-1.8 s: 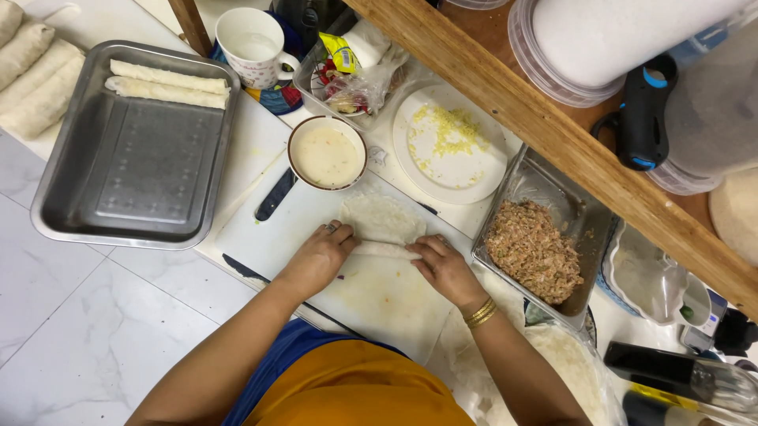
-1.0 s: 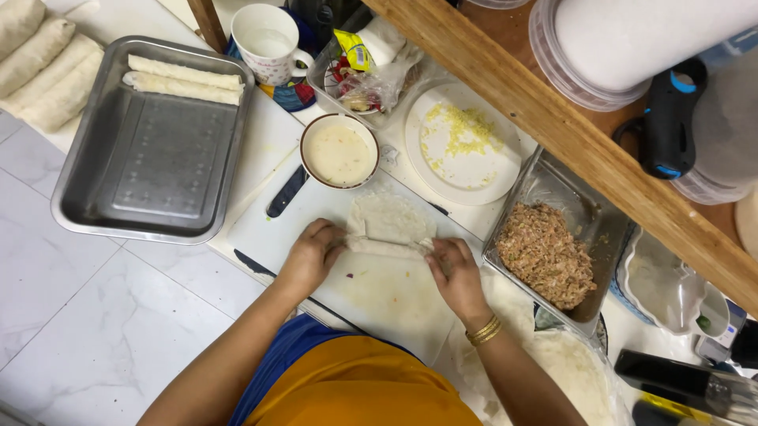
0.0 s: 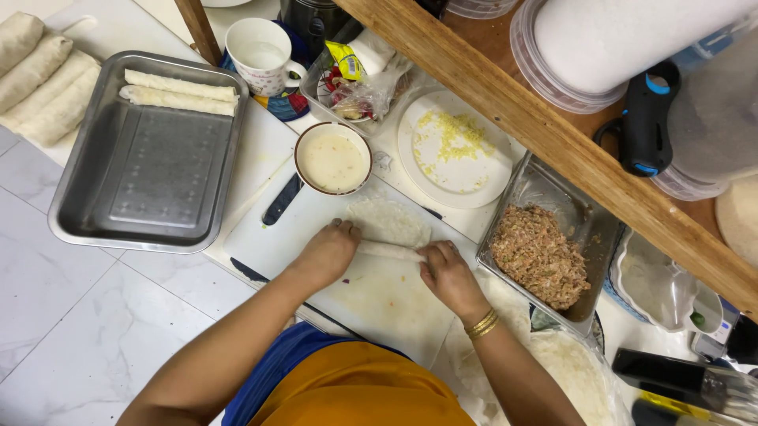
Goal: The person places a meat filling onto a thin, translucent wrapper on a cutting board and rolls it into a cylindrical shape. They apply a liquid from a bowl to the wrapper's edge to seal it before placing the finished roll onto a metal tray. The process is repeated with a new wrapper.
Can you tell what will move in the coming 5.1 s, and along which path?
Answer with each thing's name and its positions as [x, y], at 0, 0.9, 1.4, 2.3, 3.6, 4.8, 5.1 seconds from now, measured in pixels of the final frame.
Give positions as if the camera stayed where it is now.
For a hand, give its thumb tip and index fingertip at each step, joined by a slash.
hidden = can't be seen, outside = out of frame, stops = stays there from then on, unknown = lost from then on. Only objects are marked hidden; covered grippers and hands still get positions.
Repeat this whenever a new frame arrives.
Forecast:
thin spring roll: [388, 250] [387, 240] [388, 236] [389, 223] [382, 212] [401, 203] [397, 253]
left hand: [347, 242]/[352, 241] [353, 225]/[356, 233] [357, 243]/[360, 231] [352, 219]/[350, 219] [351, 214]/[349, 208] [387, 208]/[390, 195] [378, 252]/[380, 244]
right hand: [420, 262]/[419, 251] [425, 243]/[417, 240] [417, 256]/[409, 237] [426, 230]/[420, 221] [421, 225]/[409, 212] [419, 212]/[400, 195] [411, 265]/[385, 248]

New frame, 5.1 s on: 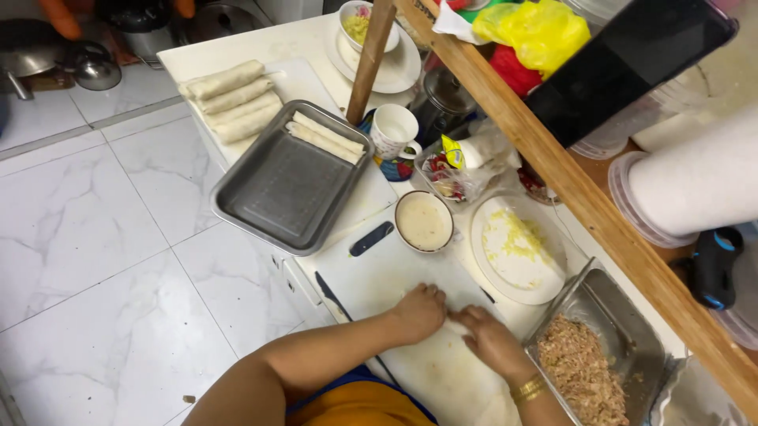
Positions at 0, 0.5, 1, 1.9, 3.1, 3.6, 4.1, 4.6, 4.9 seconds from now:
thin spring roll: [454, 324] [401, 268] [319, 153] [314, 147] hidden hidden hidden hidden hidden
left hand: [435, 317]/[437, 312] [377, 262]/[397, 254] [309, 154]/[328, 152] [344, 166]/[355, 137] [412, 227]/[438, 215] outside outside outside outside
right hand: [466, 339]/[448, 315] [466, 349]/[481, 314] [447, 345]/[461, 322] [446, 341]/[461, 325] outside outside outside outside outside

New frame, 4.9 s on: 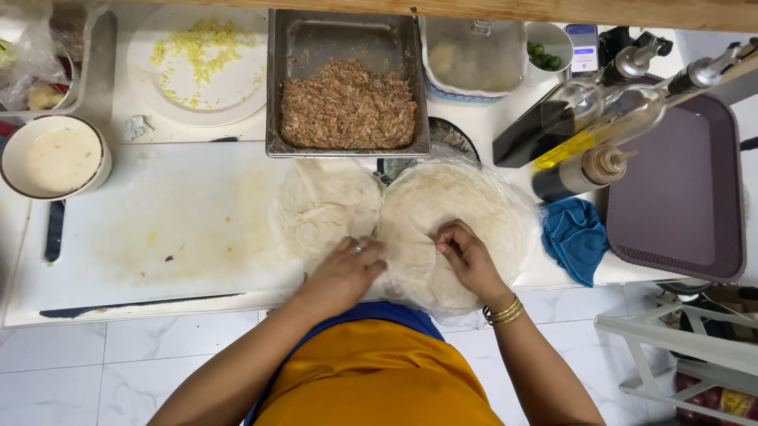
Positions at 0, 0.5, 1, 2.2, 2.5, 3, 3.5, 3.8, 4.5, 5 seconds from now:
round translucent wrapper: [450, 227] [460, 225] [480, 230] [437, 251] [289, 257] [217, 257] [190, 227] [201, 225] [207, 227] [192, 225]
left hand: [377, 273]/[379, 270] [450, 230]/[450, 226] [441, 288]/[466, 255] [361, 225]/[363, 181] [225, 238]/[228, 223] [152, 263]/[165, 267] [132, 241]/[104, 213] [146, 255]/[147, 232] [150, 226]/[127, 214] [140, 227]/[113, 211]
right hand: [436, 245]/[438, 246] [439, 257]/[451, 221] [547, 203]/[537, 186] [519, 182]/[504, 145] [357, 202]/[348, 197] [292, 223]/[294, 222] [272, 214]/[284, 195] [282, 212]/[275, 197] [277, 206]/[270, 189] [263, 198]/[253, 187]

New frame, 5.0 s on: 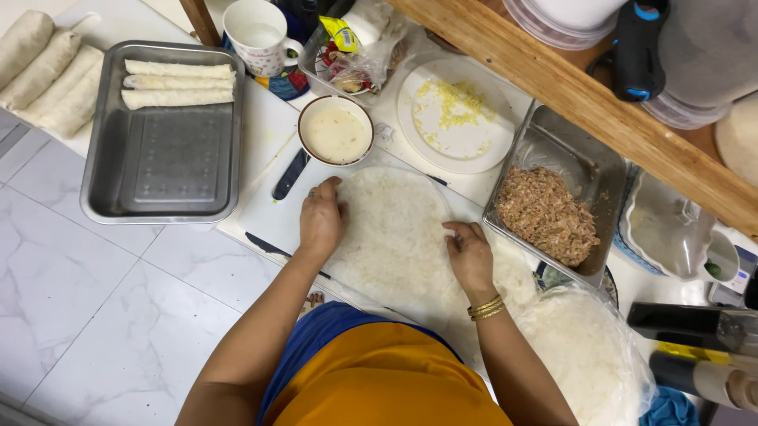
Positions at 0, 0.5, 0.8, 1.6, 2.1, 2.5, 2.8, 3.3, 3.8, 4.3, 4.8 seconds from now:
left hand: [341, 206]/[337, 184] [397, 239]/[389, 197] [416, 215]/[420, 190] [345, 239]/[325, 205] [333, 248]/[337, 229] [308, 252]/[309, 228] [286, 246]/[292, 225] [287, 239]/[292, 220] [289, 261]/[295, 242] [287, 270]/[292, 251] [279, 279]/[286, 259]
right hand: [447, 240]/[445, 227] [446, 230]/[446, 209] [465, 209]/[471, 185] [425, 236]/[448, 207] [431, 254]/[434, 242] [578, 232]/[580, 223] [583, 186]/[579, 186] [577, 162]/[570, 157] [581, 206]/[564, 192] [583, 232]/[568, 198] [594, 213]/[594, 199]

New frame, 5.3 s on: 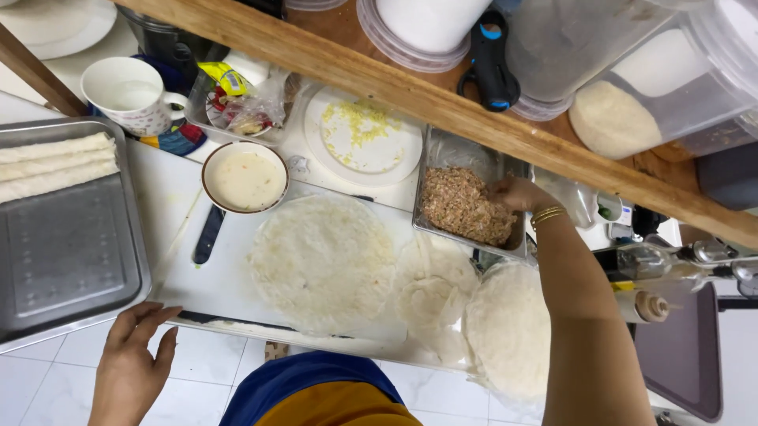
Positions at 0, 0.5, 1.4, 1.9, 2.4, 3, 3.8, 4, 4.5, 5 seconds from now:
small portion of meat filling: hidden [492, 193] [515, 195] [380, 265] [329, 304] [329, 302] [341, 294] [337, 299] [321, 307] [316, 306]
left hand: [170, 332]/[177, 307] [229, 349]/[234, 326] [254, 336]/[254, 314] [292, 310]/[291, 290] [320, 304]/[315, 301] [326, 311]/[317, 294] [330, 308]/[330, 293] [330, 311]/[329, 292] [312, 318]/[312, 297] [306, 319]/[304, 301]
right hand: [487, 198]/[489, 195] [495, 211]/[490, 199] [507, 204]/[510, 188] [384, 265]/[374, 248] [326, 310]/[322, 296] [345, 304]/[345, 293] [344, 305]/[343, 289] [336, 305]/[338, 292] [323, 312]/[325, 300] [312, 319]/[315, 297]

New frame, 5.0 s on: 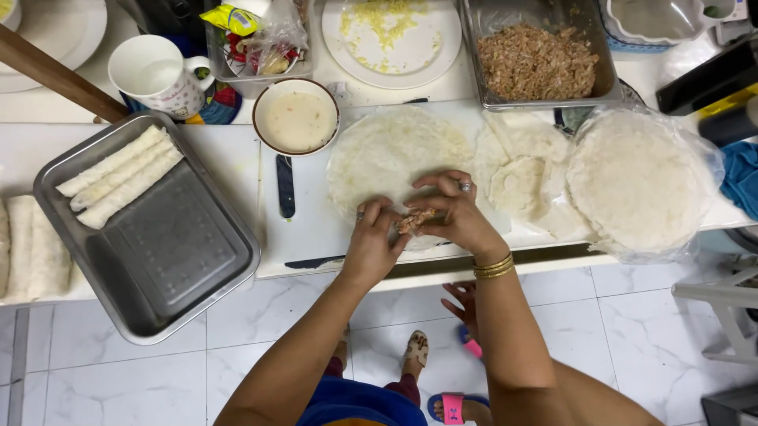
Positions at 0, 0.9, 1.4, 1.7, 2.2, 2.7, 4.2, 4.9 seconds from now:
small portion of meat filling: [413, 220] [424, 216] [424, 216] [424, 216] [424, 216] [424, 216] [437, 204] [446, 198]
left hand: [408, 236]/[400, 220] [394, 264]/[391, 231] [401, 351]/[400, 315] [401, 354]/[402, 320] [400, 352]/[402, 318] [388, 280]/[385, 251] [433, 224]/[421, 207] [444, 220]/[430, 201]
right hand: [414, 234]/[409, 212] [462, 289]/[455, 292] [443, 313]/[444, 322] [434, 314]/[432, 323] [433, 318]/[429, 324] [472, 263]/[479, 251] [447, 202]/[443, 195] [456, 202]/[449, 185]

